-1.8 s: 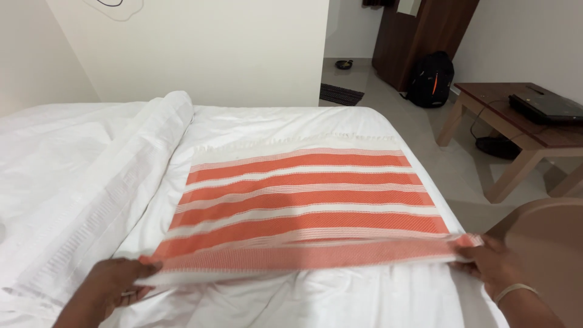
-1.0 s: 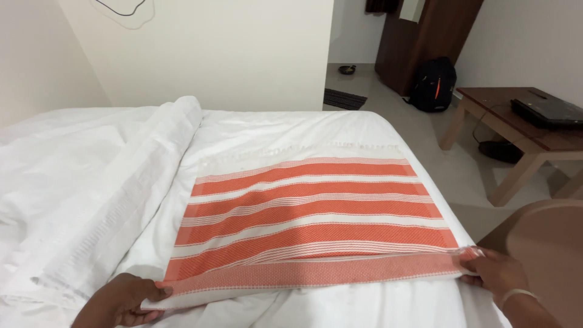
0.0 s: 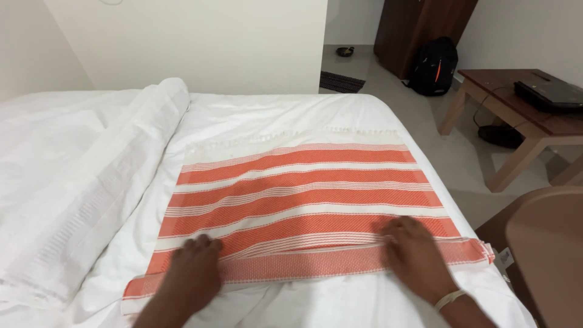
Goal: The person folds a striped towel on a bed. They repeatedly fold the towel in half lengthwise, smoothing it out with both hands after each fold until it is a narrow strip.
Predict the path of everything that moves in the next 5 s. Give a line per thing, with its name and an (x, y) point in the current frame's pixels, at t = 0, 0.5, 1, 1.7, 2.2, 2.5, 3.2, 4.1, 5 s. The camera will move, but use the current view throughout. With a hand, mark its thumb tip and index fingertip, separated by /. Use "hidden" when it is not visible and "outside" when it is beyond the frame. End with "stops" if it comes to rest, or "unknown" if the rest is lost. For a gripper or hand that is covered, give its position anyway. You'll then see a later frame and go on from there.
orange and white striped towel: (305, 209) (294, 207) (287, 211) (291, 211) (292, 203) (288, 207) (301, 212) (297, 206) (298, 201)
left hand: (212, 273)/(215, 257) (276, 279)/(241, 243) (251, 288)/(229, 250) (267, 283)/(267, 250) (216, 278)/(221, 247) (184, 283)/(189, 251) outside/(146, 303) (172, 281)/(176, 273) (163, 270)/(160, 265)
right hand: (382, 248)/(378, 239) (370, 279)/(373, 239) (408, 264)/(402, 235) (373, 277)/(341, 243) (421, 269)/(395, 233) (466, 269)/(434, 239) (467, 268)/(440, 240) (447, 250)/(443, 240) (448, 236)/(462, 233)

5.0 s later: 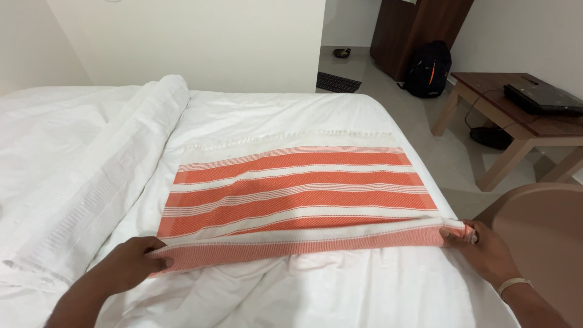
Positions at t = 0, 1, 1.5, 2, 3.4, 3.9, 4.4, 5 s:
orange and white striped towel: (301, 198) (295, 197) (294, 196) (302, 198) (295, 192) (288, 207) (297, 198) (290, 202)
left hand: (170, 261)/(167, 257) (169, 238)/(158, 217) (280, 267)/(276, 230) (281, 264)/(255, 225) (247, 194)/(240, 173) (201, 210)/(174, 193) unknown
right hand: (443, 234)/(457, 231) (429, 223)/(448, 212) (285, 267)/(284, 228) (325, 257)/(333, 222) (290, 190)/(290, 174) (357, 216)/(362, 196) (332, 268)/(330, 241) (318, 269)/(326, 228)

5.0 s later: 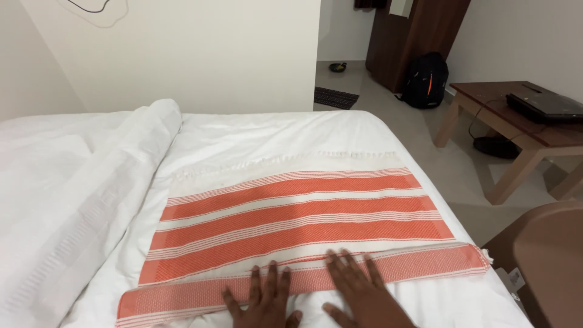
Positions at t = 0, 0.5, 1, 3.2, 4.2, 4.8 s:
left hand: (300, 305)/(285, 263) (244, 287)/(211, 268) (253, 304)/(251, 264) unknown
right hand: (326, 304)/(332, 258) (421, 276)/(446, 238) (380, 288)/(360, 248) (450, 267)/(456, 259) (467, 242)/(472, 253) (471, 238)/(467, 240)

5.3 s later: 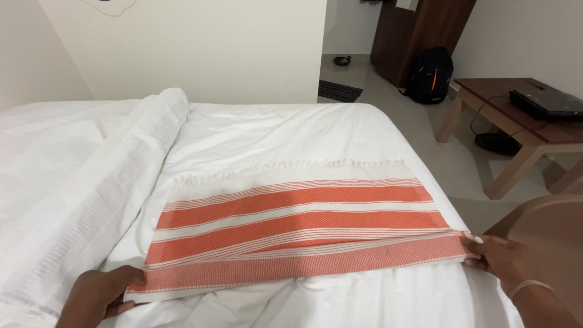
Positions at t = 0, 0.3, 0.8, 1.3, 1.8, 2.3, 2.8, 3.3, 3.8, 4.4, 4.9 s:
left hand: (136, 277)/(137, 282) (170, 265)/(157, 253) (294, 282)/(264, 239) (283, 285)/(252, 245) (257, 286)/(207, 258) (229, 255)/(196, 233) (315, 289)/(300, 248) (307, 278)/(294, 241) (302, 274)/(289, 241) (279, 269)/(263, 236) (207, 244)/(170, 240)
right hand: (468, 237)/(470, 244) (449, 228)/(449, 215) (307, 283)/(311, 244) (435, 243)/(454, 230) (374, 246)/(383, 221) (374, 247)/(384, 222) (326, 281)/(327, 244) (413, 258)/(410, 231) (363, 273)/(367, 231) (343, 271)/(340, 236) (373, 247)/(389, 225)

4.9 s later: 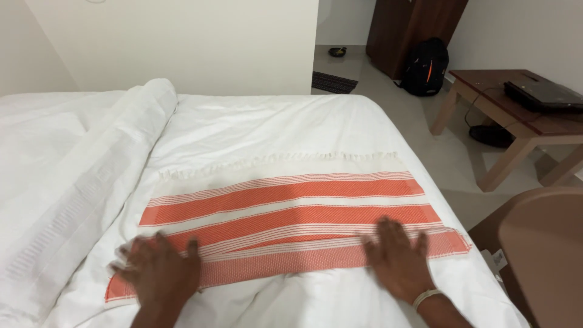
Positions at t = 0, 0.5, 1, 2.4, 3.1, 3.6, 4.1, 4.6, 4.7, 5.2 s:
left hand: (193, 242)/(154, 238) (295, 279)/(292, 243) (250, 256)/(228, 240) (178, 272)/(205, 248) (147, 272)/(159, 261) (132, 270)/(128, 264) (133, 248)/(128, 262) (125, 250)/(118, 260) (121, 253)/(112, 264) (120, 275)/(106, 281)
right hand: (364, 244)/(382, 221) (327, 275)/(327, 238) (408, 243)/(417, 218) (407, 255)/(399, 237) (426, 251)/(432, 240) (443, 230)/(452, 227) (440, 225)/(445, 223) (450, 213)/(449, 219) (451, 214)/(449, 220) (451, 222)/(453, 223)

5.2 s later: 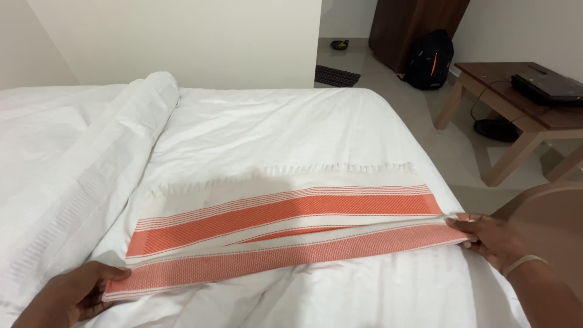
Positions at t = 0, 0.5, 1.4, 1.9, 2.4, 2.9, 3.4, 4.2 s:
left hand: (125, 274)/(111, 280) (127, 270)/(115, 269) (278, 283)/(268, 239) (248, 254)/(215, 236) (214, 238)/(175, 220) (312, 279)/(297, 238) (302, 273)/(283, 233) (259, 255)/(235, 232)
right hand: (456, 220)/(458, 220) (459, 218)/(478, 210) (314, 269)/(319, 231) (405, 234)/(416, 211) (406, 220)/(425, 200) (318, 278)/(314, 241) (326, 264)/(326, 230) (456, 231)/(468, 219)

